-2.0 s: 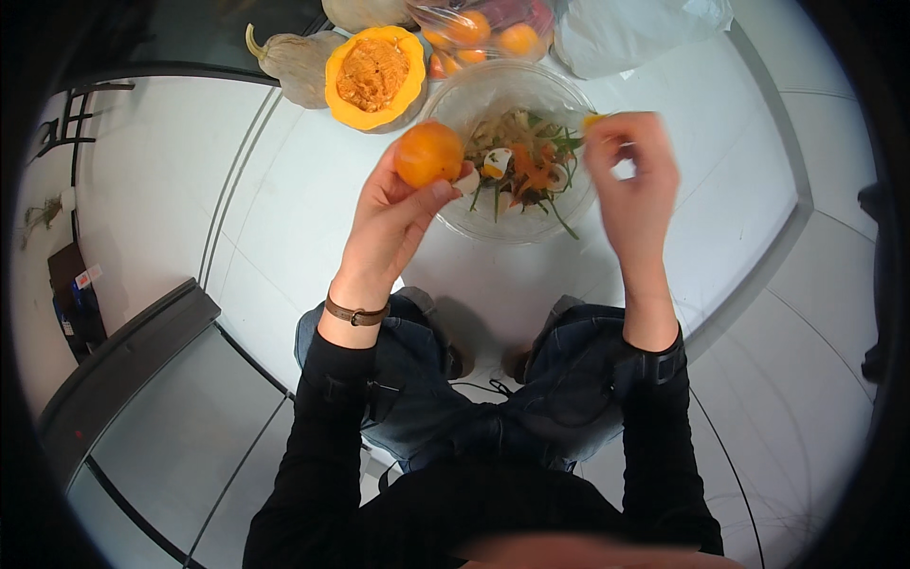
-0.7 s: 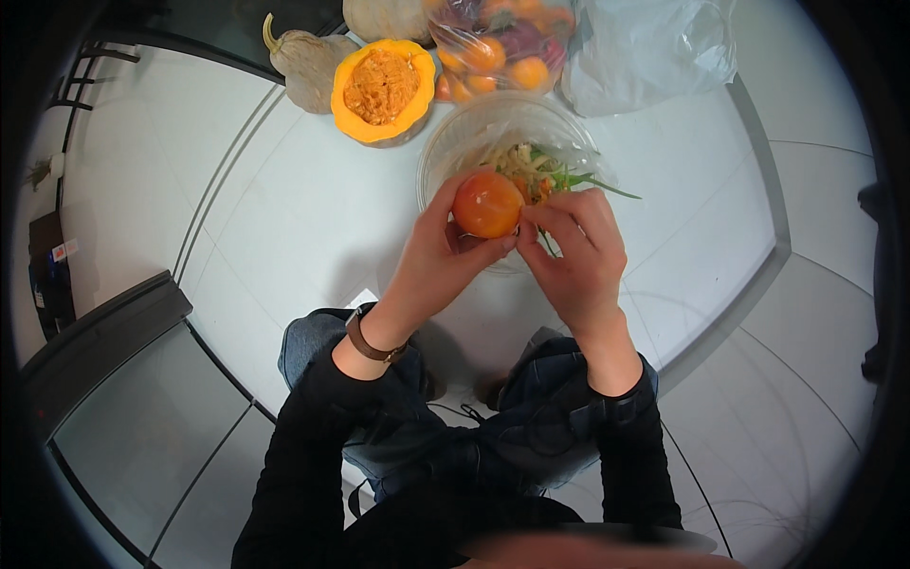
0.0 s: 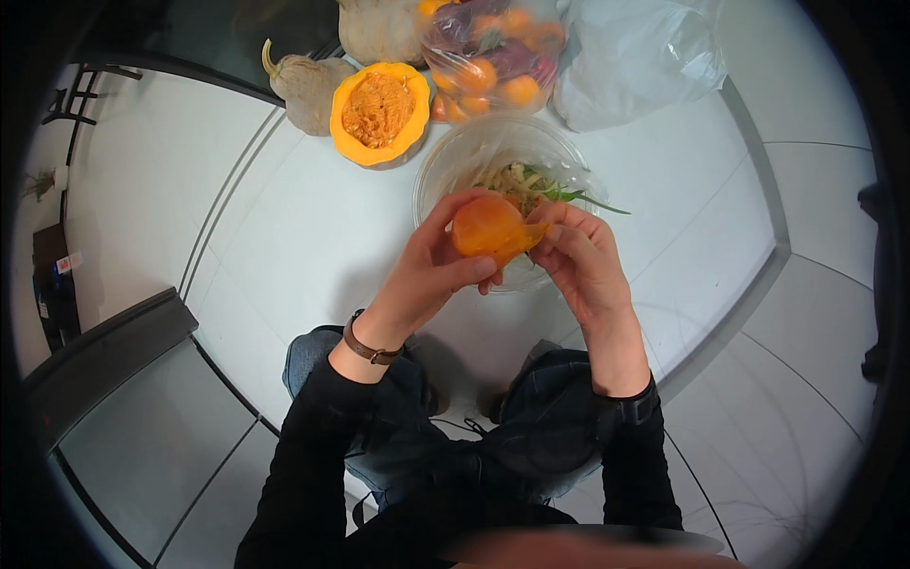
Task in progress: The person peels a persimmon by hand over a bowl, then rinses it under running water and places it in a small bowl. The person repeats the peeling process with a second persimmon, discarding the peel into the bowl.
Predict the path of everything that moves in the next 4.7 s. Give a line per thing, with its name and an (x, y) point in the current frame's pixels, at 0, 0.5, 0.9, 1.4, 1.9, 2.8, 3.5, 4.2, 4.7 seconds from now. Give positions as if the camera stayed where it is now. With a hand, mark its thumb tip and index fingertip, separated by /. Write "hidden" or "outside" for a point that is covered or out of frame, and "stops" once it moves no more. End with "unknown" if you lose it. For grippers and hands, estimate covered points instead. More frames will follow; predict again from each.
orange persimmon: (488, 230) (470, 222) (474, 233) (468, 238) (479, 255) (468, 242) (467, 239) (474, 261) (466, 237)
left hand: (492, 264)/(490, 192) (458, 252)/(474, 177) (501, 268)/(487, 197) (495, 266)/(477, 205) (497, 291)/(492, 228) (492, 288)/(486, 206) (494, 273)/(484, 205) (480, 318)/(487, 218) (487, 284)/(472, 197)
right hand: (547, 229)/(532, 225) (555, 218)/(548, 205) (536, 240)/(537, 230) (514, 257)/(505, 245) (518, 269)/(520, 252) (552, 230)/(540, 220) (512, 254)/(511, 242) (564, 222)/(550, 211) (538, 231)/(525, 218)

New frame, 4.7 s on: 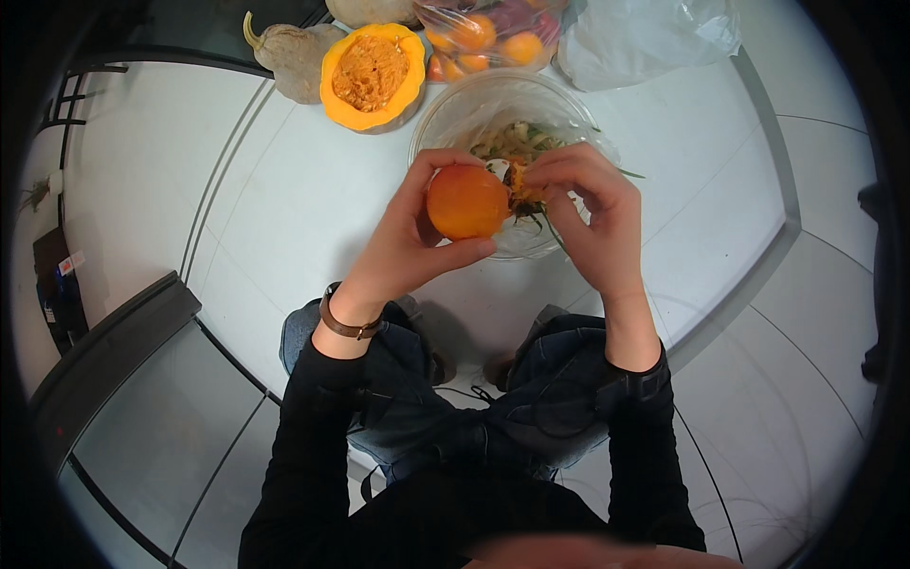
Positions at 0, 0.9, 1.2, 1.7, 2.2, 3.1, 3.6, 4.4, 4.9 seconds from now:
orange persimmon: (466, 202) (479, 217) (468, 208) (470, 213) (477, 252) (467, 220) (469, 227) (471, 230) (485, 238)
left hand: (490, 252)/(472, 158) (496, 261)/(491, 181) (490, 252)/(479, 173) (491, 253)/(484, 181) (482, 314)/(490, 209) (496, 252)/(481, 186) (484, 249)/(476, 195) (489, 255)/(485, 194) (504, 273)/(506, 198)
right hand: (545, 195)/(531, 181) (529, 203)/(535, 190) (526, 200)/(523, 189) (516, 208)/(513, 197) (525, 198)/(529, 190) (511, 224)/(505, 212) (498, 234)/(496, 225) (501, 233)/(494, 218) (525, 217)/(528, 200)

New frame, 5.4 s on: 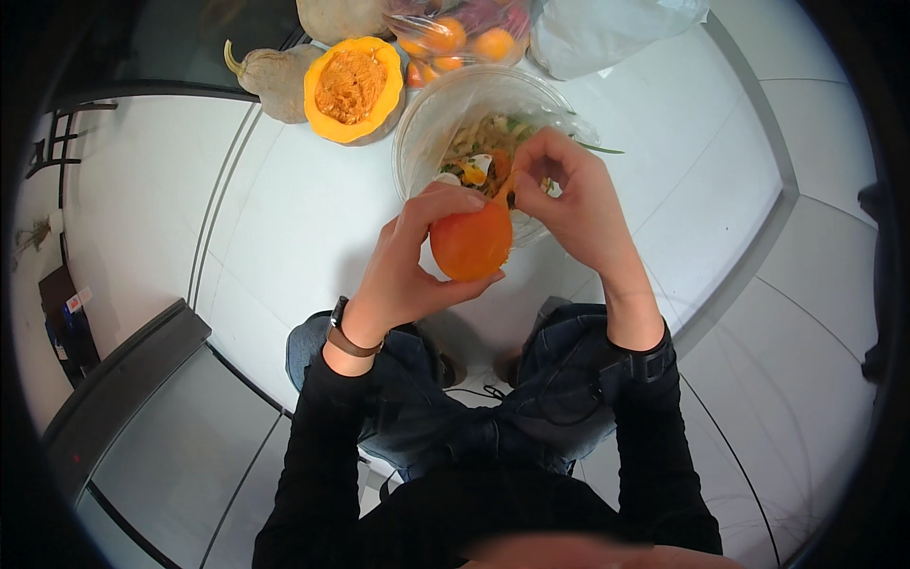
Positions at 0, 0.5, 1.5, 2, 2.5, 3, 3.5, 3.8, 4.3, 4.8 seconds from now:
orange persimmon: (471, 239) (452, 235) (433, 185) (446, 190) (450, 192) (455, 194) (460, 200) (457, 195) (452, 193) (437, 182)
left hand: (489, 277)/(472, 205) (481, 275)/(450, 201) (395, 176)/(435, 148) (414, 184)/(436, 152) (423, 185)/(439, 151) (430, 186)/(444, 152) (432, 194)/(454, 151) (433, 190)/(446, 146) (411, 185)/(446, 142) (391, 165)/(439, 139)
right hand: (511, 184)/(517, 170) (530, 159)/(532, 151) (516, 199)/(502, 187) (485, 219)/(481, 201) (497, 205)/(489, 189) (496, 202)/(490, 192) (513, 198)/(514, 175) (507, 201)/(499, 187) (540, 161)/(536, 155) (536, 161)/(532, 149)

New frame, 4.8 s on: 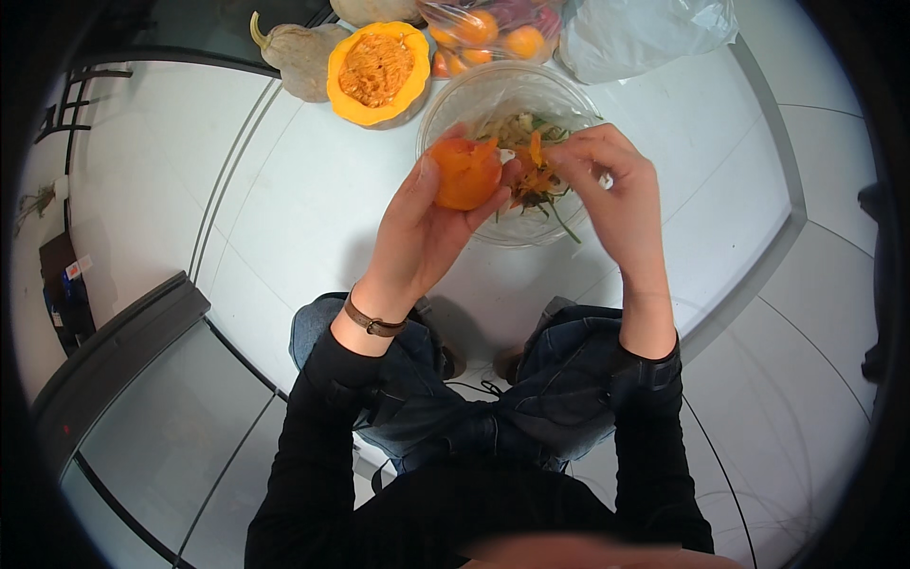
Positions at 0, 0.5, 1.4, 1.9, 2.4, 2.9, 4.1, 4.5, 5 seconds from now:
orange persimmon: (464, 172) (461, 166) (477, 158) (475, 150) (481, 153) (489, 159) (492, 205) (473, 211) (464, 162)
left hand: (421, 151)/(468, 130) (409, 146)/(467, 124) (432, 146)/(491, 126) (443, 149)/(481, 122) (461, 152)/(473, 117) (477, 160)/(477, 124) (446, 173)/(510, 155) (419, 166)/(489, 152) (405, 148)/(463, 111)
right hand: (564, 161)/(560, 150) (515, 193)/(514, 170) (513, 192)/(515, 174) (510, 186)/(518, 166) (526, 180)/(531, 161) (532, 180)/(533, 168) (597, 155)/(585, 150) (584, 149)/(580, 147) (558, 162)/(547, 153)

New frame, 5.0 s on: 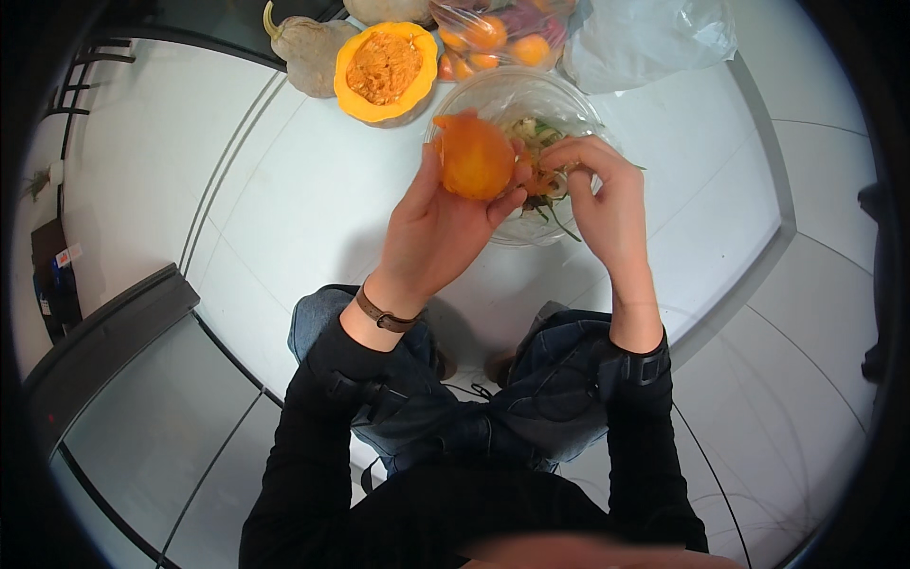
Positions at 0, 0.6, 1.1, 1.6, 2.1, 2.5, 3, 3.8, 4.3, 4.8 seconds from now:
orange persimmon: (475, 158) (482, 158) (497, 165) (509, 176) (495, 172) (493, 177) (504, 199) (449, 160) (467, 162) (482, 173)
left hand: (420, 141)/(476, 109) (456, 153)/(479, 115) (462, 152)/(490, 120) (455, 150)/(505, 131) (461, 174)/(493, 123) (502, 205)/(498, 134) (473, 213)/(510, 154) (375, 147)/(451, 113) (420, 172)/(455, 113) (434, 177)/(486, 127)
right hand: (562, 164)/(552, 156) (524, 188)/(532, 171) (533, 189)/(544, 180) (559, 180)/(557, 172) (532, 191)/(534, 160) (534, 207)/(543, 190) (571, 169)/(582, 157) (532, 183)/(534, 167) (511, 189)/(524, 172) (526, 204)/(538, 190)

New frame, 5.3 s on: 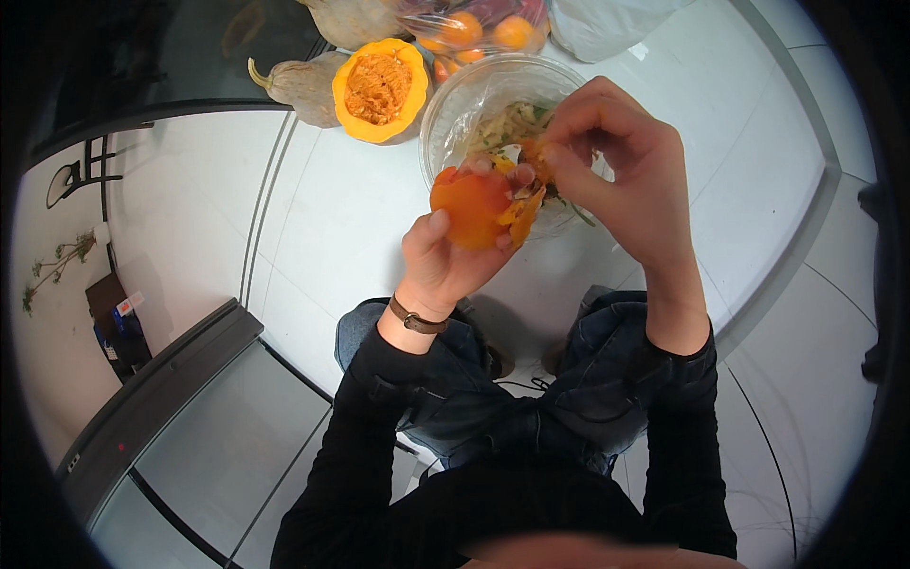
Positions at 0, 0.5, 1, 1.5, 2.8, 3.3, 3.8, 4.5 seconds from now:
orange persimmon: (471, 208) (467, 208) (474, 224) (485, 233) (504, 216) (514, 221) (510, 222) (506, 213)
left hand: (427, 210)/(479, 157) (427, 212)/(476, 160) (442, 243)/(495, 166) (480, 283)/(522, 179) (522, 244)/(511, 205) (527, 258)/(520, 202) (522, 256)/(519, 209) (520, 245)/(513, 188)
right hand: (551, 176)/(549, 154) (522, 213)/(506, 194) (552, 188)/(547, 171) (579, 147)/(586, 129) (534, 227)/(517, 219) (541, 217)/(530, 199) (537, 231)/(513, 220) (530, 228)/(504, 217)

